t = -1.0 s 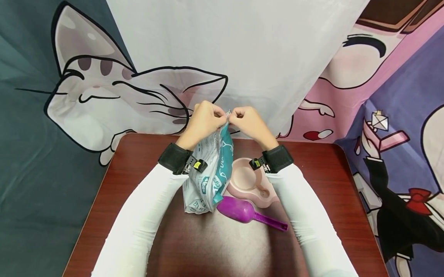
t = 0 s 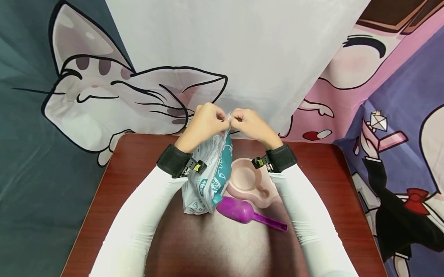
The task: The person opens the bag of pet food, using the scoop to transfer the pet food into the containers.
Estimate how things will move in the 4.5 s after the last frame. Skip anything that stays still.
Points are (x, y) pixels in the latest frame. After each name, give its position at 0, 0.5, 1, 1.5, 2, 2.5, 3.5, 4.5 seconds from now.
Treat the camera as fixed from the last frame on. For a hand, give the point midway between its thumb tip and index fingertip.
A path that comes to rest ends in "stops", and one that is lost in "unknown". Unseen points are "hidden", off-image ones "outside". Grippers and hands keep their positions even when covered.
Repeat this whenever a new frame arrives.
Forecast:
left hand: (219, 125) (217, 122) (215, 122) (216, 123) (219, 134) (218, 129) (217, 145) (212, 138)
right hand: (227, 124) (226, 123) (225, 133) (225, 133) (225, 133) (220, 136) (220, 139) (221, 141)

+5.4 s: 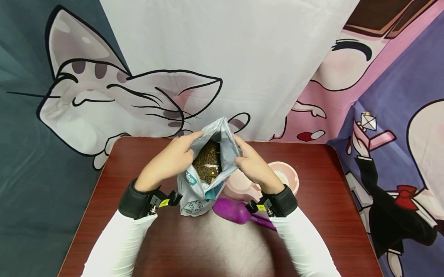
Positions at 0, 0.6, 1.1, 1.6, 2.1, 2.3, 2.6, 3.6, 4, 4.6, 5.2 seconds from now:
white and teal pet food bag: (207, 167) (207, 166) (204, 167) (181, 159) (181, 161) stops
left hand: (191, 139) (194, 136) (185, 129) (167, 119) (170, 126) (167, 133) (170, 140) (167, 140) stops
right hand: (226, 146) (229, 139) (226, 155) (200, 160) (198, 167) (201, 167) (202, 168) (240, 185) (251, 202) (253, 218) (252, 221)

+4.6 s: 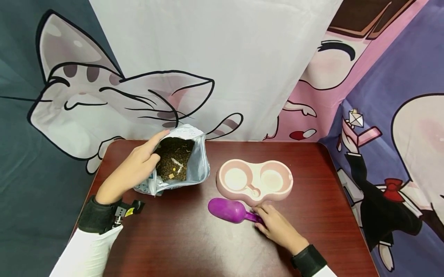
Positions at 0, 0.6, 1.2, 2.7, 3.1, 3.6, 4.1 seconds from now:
purple plastic scoop: (238, 212) (238, 214) (231, 222) (236, 210) stops
right hand: (248, 217) (246, 219) (240, 226) (243, 219) stops

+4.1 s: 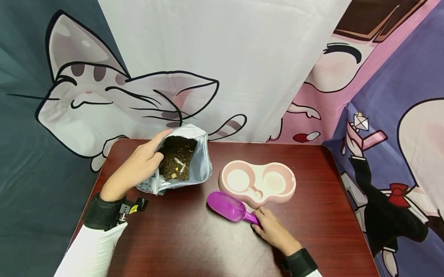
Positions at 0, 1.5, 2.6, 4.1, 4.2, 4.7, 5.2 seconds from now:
purple plastic scoop: (237, 212) (243, 186) (247, 169) (232, 157) (231, 157) (224, 159) (212, 163)
right hand: (247, 221) (250, 201) (258, 184) (249, 162) (247, 162) (237, 164) (229, 167)

